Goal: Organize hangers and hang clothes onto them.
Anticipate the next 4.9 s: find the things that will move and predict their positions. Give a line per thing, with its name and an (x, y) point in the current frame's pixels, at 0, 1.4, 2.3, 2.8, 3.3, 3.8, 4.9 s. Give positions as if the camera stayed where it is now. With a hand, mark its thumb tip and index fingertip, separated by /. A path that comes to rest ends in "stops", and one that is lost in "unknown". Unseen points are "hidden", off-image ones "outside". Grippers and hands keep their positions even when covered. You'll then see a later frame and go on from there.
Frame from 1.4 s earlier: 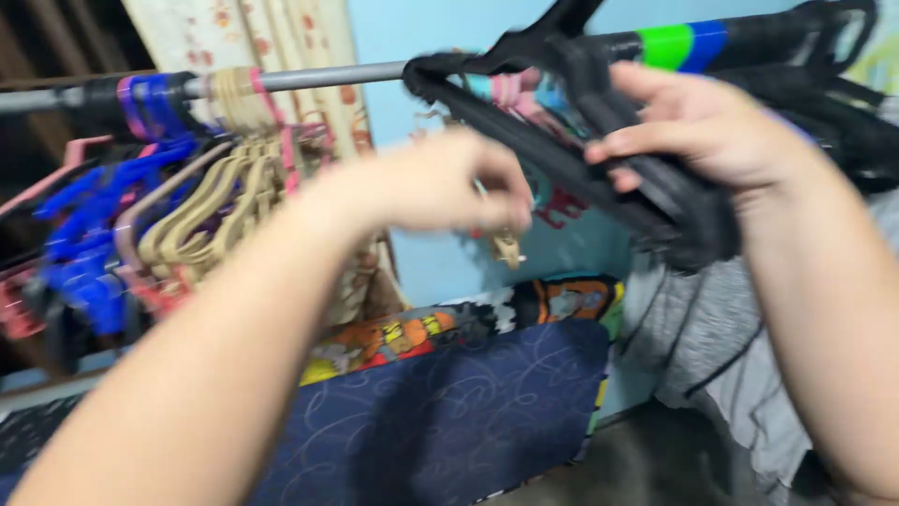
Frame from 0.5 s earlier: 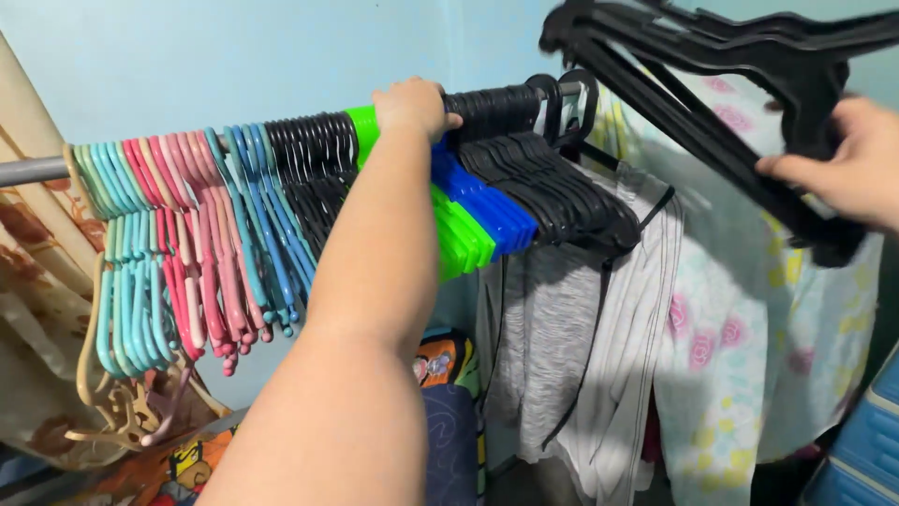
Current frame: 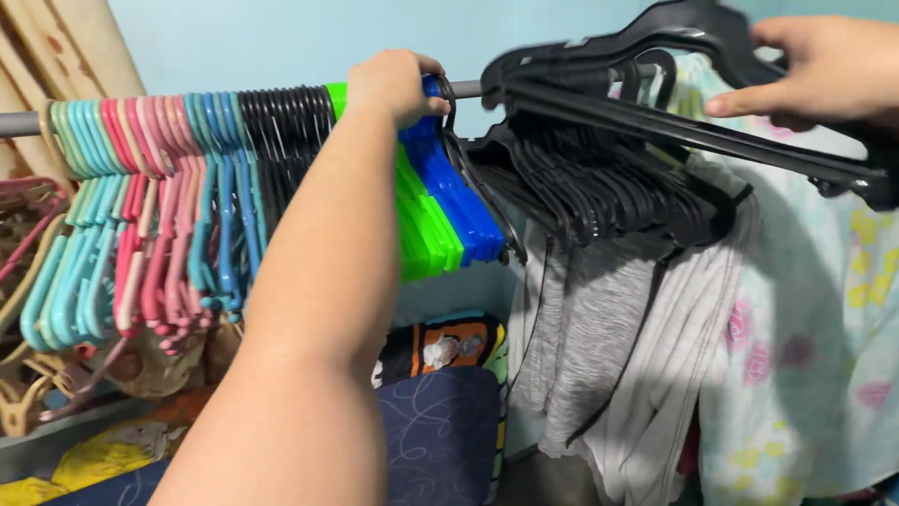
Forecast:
pink plastic hanger: outside outside outside (107, 139) (304, 102) outside hidden
group of teal hangers: (77, 253) (89, 255) (212, 238) (204, 246) (99, 267) outside outside
group of pink hangers: (157, 232) (80, 248) (155, 270) (21, 288) stops
group of light blue hangers: (225, 211) (141, 231) (223, 204) stops
group of thin black hangers: (288, 162) outside stops
group of neon green hangers: (419, 218) (306, 161) stops
left hand: (446, 114)/(439, 75) (136, 232)/(143, 205) (266, 320)/(230, 257) (87, 179)/(58, 158) (148, 151)/(134, 112) outside outside

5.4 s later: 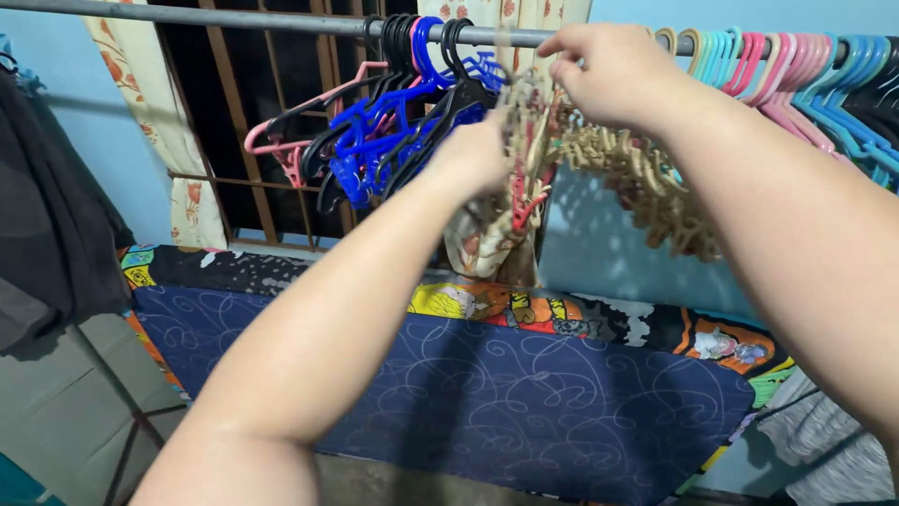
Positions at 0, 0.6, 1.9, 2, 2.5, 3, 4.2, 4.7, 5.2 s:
black hangers with metal hooks: (442, 126) (419, 124) (820, 48) outside hidden hidden outside outside outside
beige clip hangers: (625, 176) (652, 176) stops
group of teal hangers: (716, 63) (716, 63) (716, 63) (716, 63) (716, 63) (716, 63) (716, 63) (716, 63) (775, 99)
group of pink hangers: (794, 91) (794, 91) (794, 91) (794, 91) (794, 91) (794, 91) (794, 91) (794, 91) (791, 71)
left hand: (500, 157)/(494, 120) (595, 268)/(606, 232) (567, 128)/(561, 97) (650, 114)/(651, 78) outside outside outside (859, 79)/(845, 42) (830, 84)/(819, 43)
right hand: (554, 68)/(545, 52) (404, 113)/(406, 102) (770, 116)/(741, 92) outside unknown

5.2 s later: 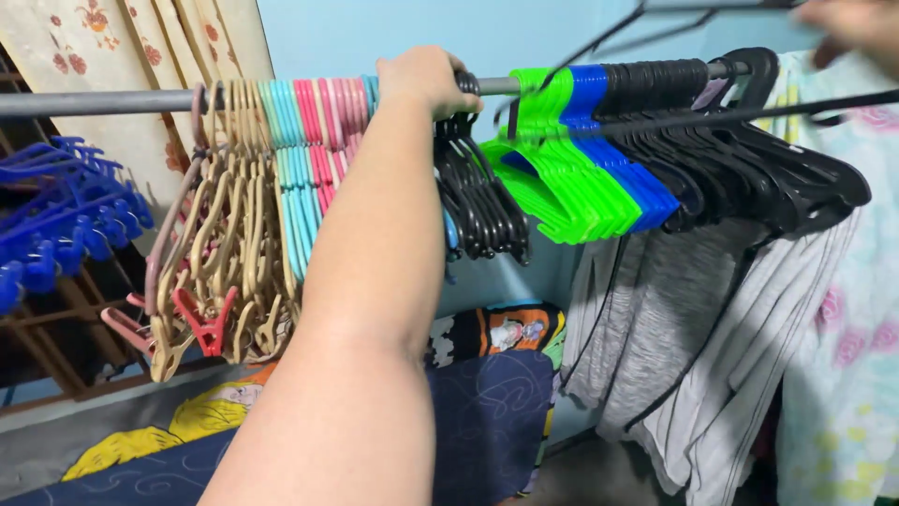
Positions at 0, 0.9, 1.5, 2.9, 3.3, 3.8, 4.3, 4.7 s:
thin black hanger: (702, 70) (442, 112) hidden hidden hidden hidden hidden hidden
blue clip hangers: (63, 218) (63, 218) (63, 218) (158, 276) (89, 254) (11, 251) outside outside
bunch of black plastic hangers: hidden hidden outside (132, 286) (44, 278) (20, 308) (18, 308) (210, 304)
pink plastic hanger: hidden hidden outside hidden hidden hidden outside (50, 309)
bunch of pink clip hangers: outside outside outside (69, 268) (38, 289) (11, 308) (5, 315) (193, 296)
beige clip hangers: (225, 260) (225, 260) (280, 244) (148, 304) stops
group of teal hangers: (295, 190) (121, 219) (239, 227) (167, 259) stops
group of pink hangers: (334, 148) (195, 232) (264, 263) stops
group of thin black hangers: (478, 190) (250, 270) stops
left hand: (476, 114)/(462, 80) (127, 131)/(114, 144) (218, 200)/(201, 206) outside outside outside outside (165, 150)/(158, 80)
right hand: (833, 67)/(821, 46) (259, 114)/(243, 87) (211, 172)/(171, 82) (177, 287)/(124, 196) (127, 264)/(169, 221) (81, 227)/(110, 175) outside outside

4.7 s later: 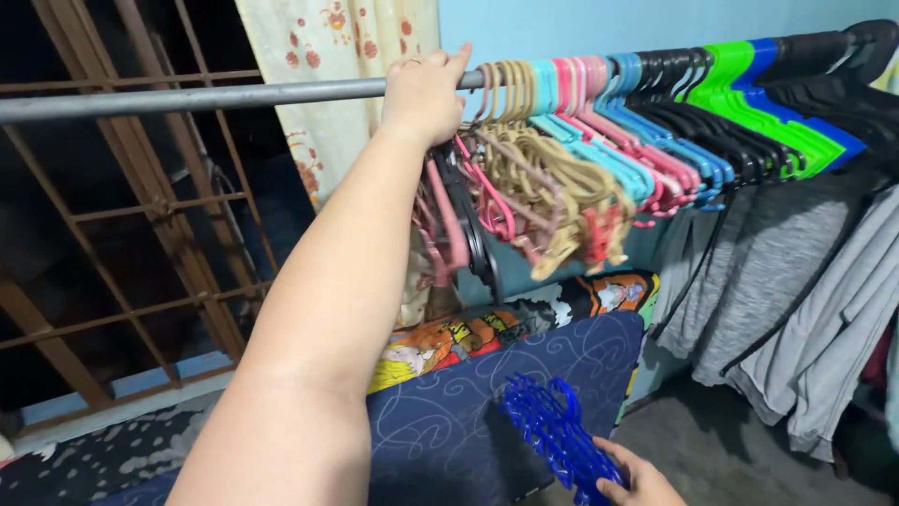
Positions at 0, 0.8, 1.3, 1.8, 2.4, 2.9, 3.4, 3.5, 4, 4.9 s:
blue clip hangers: (562, 436) (558, 424) (513, 367) (469, 160) stops
bunch of black plastic hangers: (471, 225) (456, 214) (288, 216) (333, 206) (333, 206) (325, 213) (343, 153) (413, 118) (807, 112) outside
pink plastic hanger: (487, 190) (470, 184) (295, 202) (331, 200) (331, 200) (331, 200) (331, 200) (331, 200) (331, 200) hidden
bunch of pink clip hangers: (440, 225) (441, 221) (279, 246) (281, 201) (265, 213) (265, 209) (283, 216) (285, 219) (280, 214) hidden
beige clip hangers: (562, 197) (531, 190) (345, 220) (269, 220) stops
group of neon green hangers: (773, 119) (773, 119) (773, 119) (773, 119) (773, 119) (773, 119) (773, 119) (773, 119) (773, 119) (798, 160)
group of royal blue hangers: (815, 119) (815, 119) hidden hidden hidden hidden hidden hidden hidden (826, 151)
left hand: (461, 97)/(465, 42) (486, 83)/(464, 65) (348, 77)/(317, 61) (231, 84)/(209, 60) (241, 129)/(239, 52) (226, 123)/(235, 49) (236, 120)/(229, 64) (236, 122)/(228, 51) (243, 132)/(237, 45) (840, 95)/(849, 69)
right hand: (599, 484)/(591, 443) (603, 466)/(592, 428) (533, 371)/(522, 331) (489, 136)/(486, 98) (323, 113)/(308, 88) (287, 185)/(317, 161) (311, 135)/(338, 144) (384, 88)/(407, 99) (844, 46)/(845, 65) outside

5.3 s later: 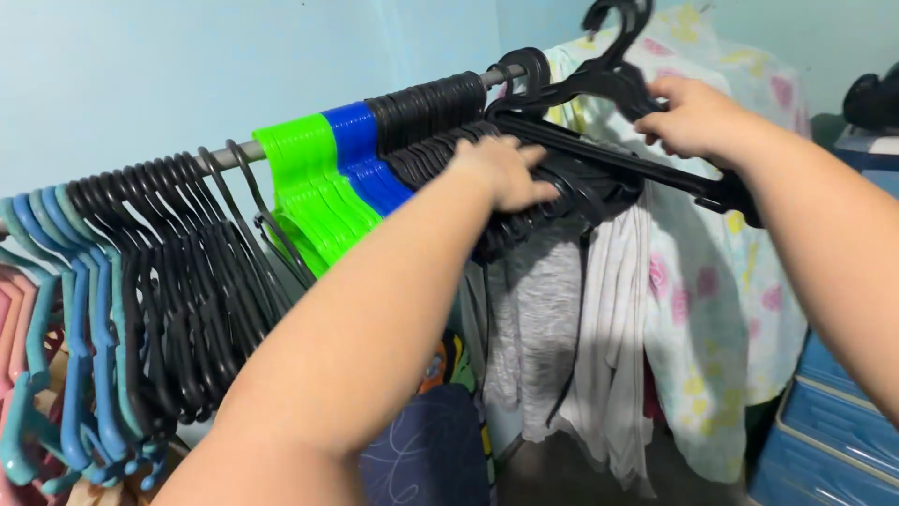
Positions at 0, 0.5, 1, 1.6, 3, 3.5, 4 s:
bunch of black plastic hangers: (625, 126) (618, 108) (660, 95) (663, 88) (559, 146) hidden hidden
group of neon green hangers: (316, 197) (321, 221) (338, 213) (335, 217) (375, 208) stops
group of royal blue hangers: (368, 162) (377, 189) (388, 182) (384, 185) (442, 193) stops
row of thick black hangers: (442, 155) (462, 171) (459, 164) (434, 164) (499, 170) hidden hidden
left hand: (553, 195)/(539, 154) (506, 267)/(505, 202) (531, 238)/(527, 169) (519, 239)/(514, 186) (561, 360)/(574, 335) (366, 475)/(374, 468) outside
right hand: (636, 124)/(635, 110) (639, 100)/(635, 90) (690, 86)/(692, 86) (690, 77)/(693, 55) (515, 147)/(518, 125) unknown

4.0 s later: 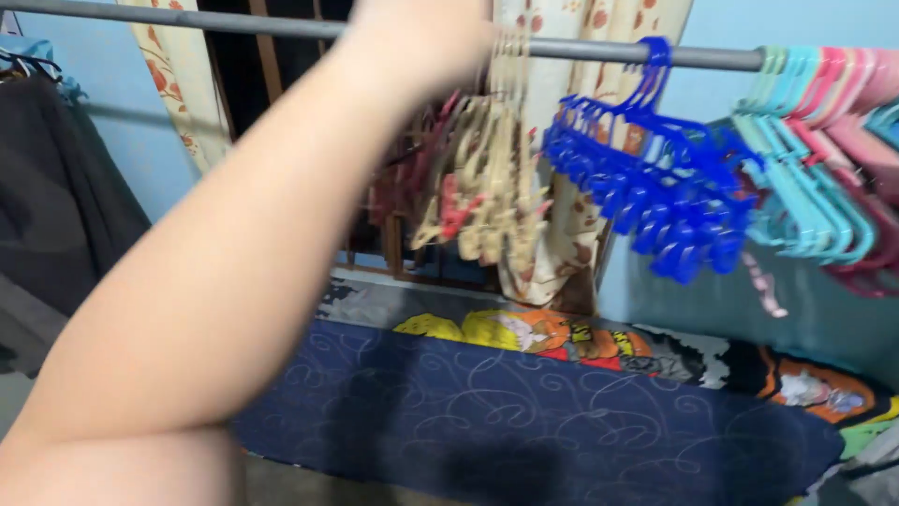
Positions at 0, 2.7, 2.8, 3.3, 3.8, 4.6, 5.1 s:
blue clip hangers: (653, 183) (666, 254) (624, 247) (659, 205) (659, 205) (588, 182) (565, 165)
pink plastic hanger: hidden outside outside (891, 159) (862, 205) (691, 140) (691, 140)
bunch of pink clip hangers: (407, 169) (370, 169) (370, 169) (422, 169) (378, 177) (426, 161) (217, 172)
beige clip hangers: (485, 176) (485, 176) (485, 176) (485, 176) (485, 176) (485, 176) (449, 166)
group of teal hangers: (801, 183) (737, 221) (702, 218) (739, 200) stops
left hand: (521, 61)/(491, 44) (754, 118)/(737, 87) (739, 107)/(705, 82) (447, 73)/(428, 40) (406, 87)/(425, 23) (453, 94)/(459, 102) (239, 115)/(264, 91)
right hand: (795, 84)/(764, 59) outside outside outside (886, 197)/(865, 172) (573, 188)/(622, 138) (544, 177)/(566, 125)

